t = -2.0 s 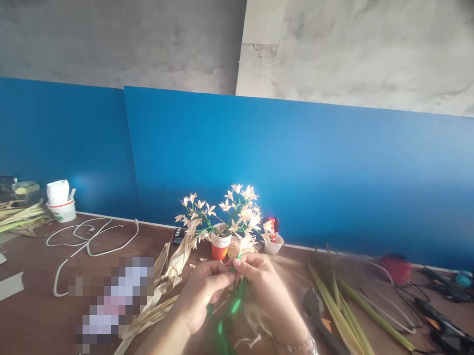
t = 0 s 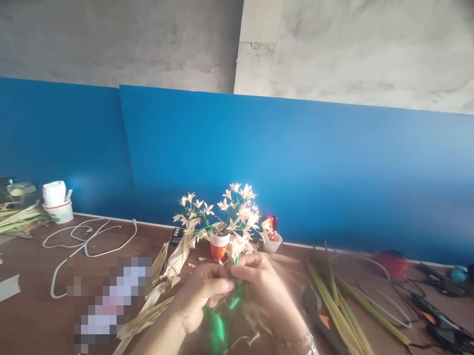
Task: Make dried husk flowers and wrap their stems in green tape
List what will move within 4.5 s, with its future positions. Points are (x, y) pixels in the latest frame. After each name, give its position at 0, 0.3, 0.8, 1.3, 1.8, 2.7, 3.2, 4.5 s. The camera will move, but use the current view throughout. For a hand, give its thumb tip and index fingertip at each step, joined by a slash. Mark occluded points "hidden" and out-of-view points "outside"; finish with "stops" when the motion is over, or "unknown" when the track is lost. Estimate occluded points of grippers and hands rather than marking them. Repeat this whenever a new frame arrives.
green tape strip: (222, 318) (222, 320) (222, 321) (226, 308) (218, 313) (219, 310) (220, 319) (222, 312)
left hand: (235, 283)/(227, 287) (234, 288)/(230, 289) (234, 289)/(232, 293) (230, 284)/(227, 287) (235, 286)/(228, 284) (229, 289)/(227, 293) (234, 294)/(229, 295) (235, 283)/(225, 289)
right hand: (230, 268)/(238, 281) (234, 272)/(236, 283) (234, 274)/(239, 283) (226, 270)/(236, 281) (229, 276)/(240, 285) (229, 280)/(238, 289) (230, 286)/(239, 292) (226, 275)/(237, 282)

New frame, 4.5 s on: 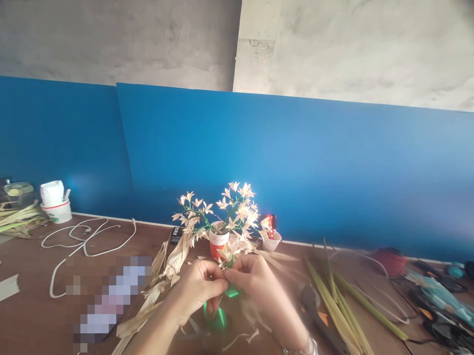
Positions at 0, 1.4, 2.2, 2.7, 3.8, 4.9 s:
green tape strip: (221, 310) (235, 313) (233, 306) (232, 319) (230, 318) (223, 318)
left hand: (234, 282)/(224, 288) (231, 287)/(231, 295) (232, 280)/(225, 285) (231, 284)/(226, 288) (232, 287)/(229, 292) (228, 282)/(224, 283)

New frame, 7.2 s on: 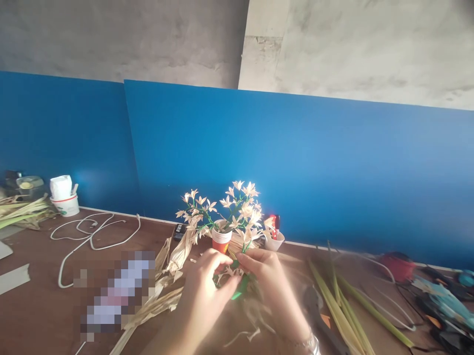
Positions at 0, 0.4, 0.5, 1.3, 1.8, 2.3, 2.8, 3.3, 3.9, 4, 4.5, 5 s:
husk flower sprig on wire stem: (238, 257) (235, 252) (233, 252) (224, 255) (222, 259) (225, 271) (222, 245) (231, 252) (272, 238) (280, 238) (272, 240) (228, 256)
green tape strip: (238, 289) (235, 289) (237, 289) (235, 311) (216, 305) (222, 308) (222, 295) (230, 285) (242, 263) (239, 256) (255, 285) (230, 318)
left hand: (234, 273)/(232, 266) (231, 265)/(234, 271) (234, 264)/(233, 273) (227, 253)/(223, 261) (227, 263)/(223, 270) (218, 278)/(223, 284) (223, 250)/(223, 248) (237, 268)/(234, 271) (220, 272)/(222, 267) (212, 263)/(215, 244) (229, 279)/(228, 262) (233, 256)/(226, 265)
right hand: (236, 254)/(244, 272) (228, 255)/(234, 272) (228, 255)/(233, 272) (227, 263)/(230, 272) (233, 259)/(221, 259) (236, 278)/(232, 288) (240, 255)/(230, 257) (246, 253)/(238, 253) (278, 242)/(271, 245) (284, 243)/(276, 244) (279, 246)/(271, 248) (237, 259)/(230, 263)

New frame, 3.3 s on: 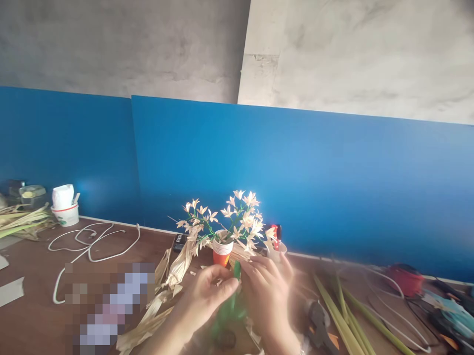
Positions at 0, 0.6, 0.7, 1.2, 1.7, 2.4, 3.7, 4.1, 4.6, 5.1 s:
husk flower sprig on wire stem: (233, 264) (273, 250) (282, 250) (273, 252) (229, 269) (228, 272) (232, 277) (234, 288) (230, 276) (229, 273)
green tape strip: (231, 301) (243, 276) (240, 269) (257, 300) (232, 338) (239, 335) (211, 337) (237, 329) (231, 343) (237, 337)
left hand: (238, 282)/(235, 285) (221, 286)/(223, 280) (213, 276)/(215, 256) (231, 294)/(229, 276) (234, 269)/(227, 278) (231, 272)/(236, 276) (234, 278)/(235, 293) (235, 281)/(231, 291) (232, 270)/(230, 283) (233, 269)/(232, 280)
right hand: (247, 265)/(239, 266) (280, 254)/(272, 257) (285, 255)/(277, 256) (281, 258)/(272, 261) (239, 272)/(231, 277) (232, 275)/(229, 285) (230, 291)/(232, 302) (234, 294)/(230, 310) (236, 278)/(231, 287) (232, 277)/(230, 285)

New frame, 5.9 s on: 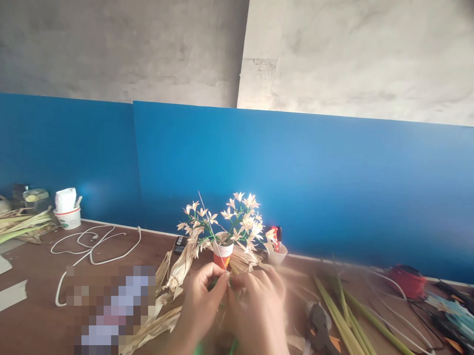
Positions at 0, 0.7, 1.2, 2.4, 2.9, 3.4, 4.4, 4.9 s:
green tape strip: (231, 345) (207, 326) (214, 339) (214, 329) (214, 330) (208, 323) (207, 329) (218, 336)
right hand: (233, 285)/(231, 289) (232, 288)/(232, 304) (230, 290)/(231, 284) (235, 279)/(232, 292) (236, 277)/(232, 290) (236, 278)/(230, 286) (237, 280)/(232, 292) (240, 275)/(234, 287)

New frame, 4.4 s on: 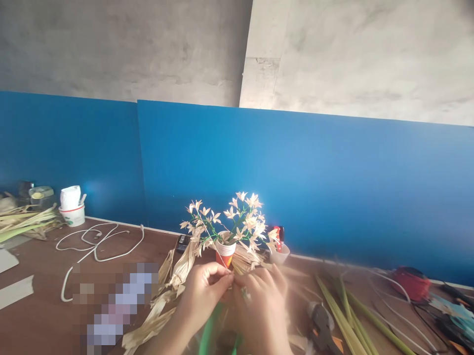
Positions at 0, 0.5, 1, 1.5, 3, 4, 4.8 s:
green tape strip: (210, 326) (221, 334) (218, 328) (217, 324) (204, 341) (212, 333) (215, 338)
right hand: (240, 279)/(235, 291) (242, 274)/(237, 286) (243, 276)/(236, 286) (234, 284)/(232, 291) (241, 274)/(235, 282) (231, 284)/(233, 309) (240, 273)/(235, 287)

